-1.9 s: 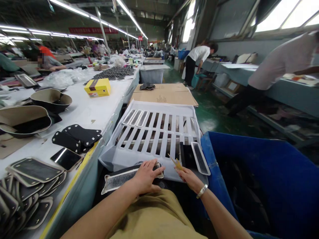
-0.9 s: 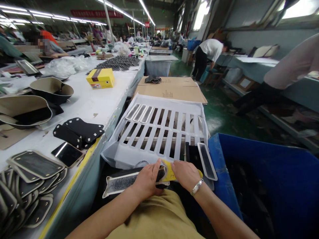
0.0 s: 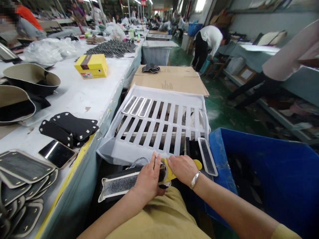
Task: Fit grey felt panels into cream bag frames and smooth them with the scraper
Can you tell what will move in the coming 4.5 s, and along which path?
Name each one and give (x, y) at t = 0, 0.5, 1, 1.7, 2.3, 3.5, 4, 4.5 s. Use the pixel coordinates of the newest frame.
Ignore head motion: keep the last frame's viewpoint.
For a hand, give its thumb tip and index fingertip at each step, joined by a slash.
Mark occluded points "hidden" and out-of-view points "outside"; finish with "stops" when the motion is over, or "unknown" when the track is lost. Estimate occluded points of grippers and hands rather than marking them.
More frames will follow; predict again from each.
yellow scraper: (178, 169) (177, 166) (176, 165) (176, 167) (178, 177) (195, 190) (196, 194) (185, 184)
left hand: (162, 189)/(160, 155) (162, 188)/(159, 159) (163, 189)/(158, 162) (163, 189)/(159, 162) (161, 186)/(162, 166) (165, 190)/(160, 164) (164, 189)/(162, 165) (168, 187)/(163, 162)
right hand: (168, 161)/(171, 164) (167, 159)/(170, 163) (165, 161)/(169, 163) (166, 160)/(171, 164) (169, 166)/(173, 171) (193, 183)/(184, 180) (190, 192)/(184, 188) (181, 192)/(181, 183)

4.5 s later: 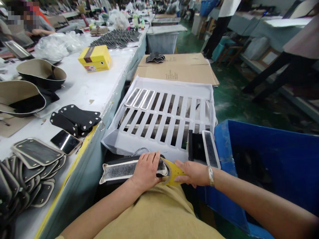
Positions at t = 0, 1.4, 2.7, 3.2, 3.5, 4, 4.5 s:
yellow scraper: (180, 174) (179, 172) (177, 169) (177, 169) (177, 168) (177, 169) (177, 171)
left hand: (164, 176)/(160, 152) (160, 175)/(163, 151) (163, 187)/(162, 153) (162, 185)/(162, 152) (162, 184)/(161, 151) (161, 185)/(161, 153) (159, 184)/(164, 153)
right hand: (176, 181)/(177, 173) (172, 178)/(171, 171) (170, 176)/(170, 169) (169, 175)/(169, 168) stops

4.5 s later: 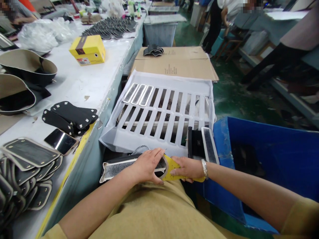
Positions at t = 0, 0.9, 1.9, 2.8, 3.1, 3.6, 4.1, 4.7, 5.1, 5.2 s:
black bag with cream-edged grey felt panel: (133, 169) (133, 168) (132, 174) (132, 175) (132, 173) (123, 180) (129, 177) (127, 176) (125, 174) (125, 174)
yellow scraper: (179, 170) (179, 169) (189, 159) (181, 164) (177, 160) (151, 165) (132, 158) (112, 156) (107, 155) (107, 154)
left hand: (161, 183)/(166, 152) (159, 180)/(166, 148) (162, 176)/(157, 154) (158, 175)/(157, 154) (157, 174)/(158, 155) (97, 163)/(103, 149) (87, 169)/(109, 161) (87, 170)/(111, 162) (83, 171)/(107, 162) (83, 172)/(107, 162)
right hand: (170, 173)/(171, 168) (170, 173)/(173, 169) (182, 156)/(183, 154) (172, 161)/(171, 159) (166, 157)/(164, 155) (142, 161)/(148, 165) (127, 158)/(134, 156) (97, 158)/(109, 156) (90, 162)/(104, 159) (90, 162)/(104, 159)

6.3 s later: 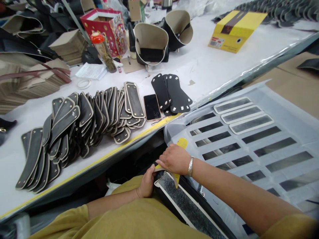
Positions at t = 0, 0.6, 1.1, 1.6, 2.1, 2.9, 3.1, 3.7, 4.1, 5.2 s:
black bag with cream-edged grey felt panel: (188, 207) (189, 210) (186, 211) (187, 213) (185, 214) (187, 214) (191, 221) (183, 212) (180, 208) hidden
yellow scraper: (174, 163) (182, 173) (209, 199) outside outside (246, 235) outside (247, 237) outside (189, 233)
left hand: (153, 165)/(160, 167) (162, 167)/(168, 161) (168, 164)/(174, 167) (166, 170)/(173, 168) (156, 202)/(170, 163) (165, 192)/(164, 166) (165, 195)/(165, 166) unknown
right hand: (157, 161)/(164, 161) (165, 165)/(170, 168) (204, 177)/(202, 187) outside outside (239, 237)/(229, 223) (241, 237)/(230, 219) outside/(249, 231) (234, 237)/(224, 228) (193, 237)/(180, 207)

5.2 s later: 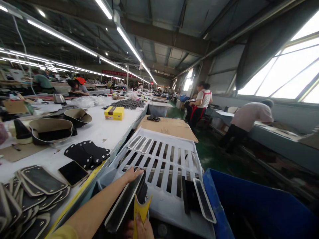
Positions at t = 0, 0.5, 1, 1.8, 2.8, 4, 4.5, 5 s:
black bag with cream-edged grey felt panel: hidden (140, 198) (145, 211) (154, 207) (156, 185) (153, 195) (155, 190) (157, 188)
yellow scraper: (141, 216) (172, 232) (195, 234) (192, 217) (185, 194) (185, 185) (186, 186) (183, 183)
right hand: (140, 210)/(132, 212) (167, 223)/(167, 227) (194, 219)/(190, 232) (192, 206)/(189, 216) (184, 186)/(187, 194) (179, 177)/(182, 184) (179, 178)/(183, 185) (177, 176)/(180, 183)

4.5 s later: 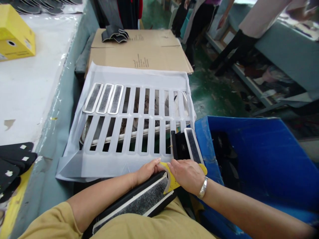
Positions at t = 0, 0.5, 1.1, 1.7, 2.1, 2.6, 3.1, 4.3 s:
black bag with cream-edged grey felt panel: (132, 202) (133, 201) (136, 202) (136, 200) (137, 202) (136, 202) (134, 204) (136, 207)
yellow scraper: (179, 175) (176, 170) (176, 166) (178, 174) (175, 165) (178, 169) (178, 174) (184, 187)
left hand: (160, 157)/(172, 176) (155, 154)/(172, 176) (159, 162)/(166, 171) (159, 159)/(157, 172) (158, 164)/(155, 176) (159, 163)/(161, 175) (163, 166)/(169, 173) (165, 174)/(171, 171)
right hand: (169, 164)/(175, 169) (165, 162)/(171, 165) (162, 163)/(168, 163) (168, 164)/(173, 168) (162, 163)/(168, 163) (164, 165)/(170, 166) (166, 167)/(170, 169) (172, 179)/(175, 181)

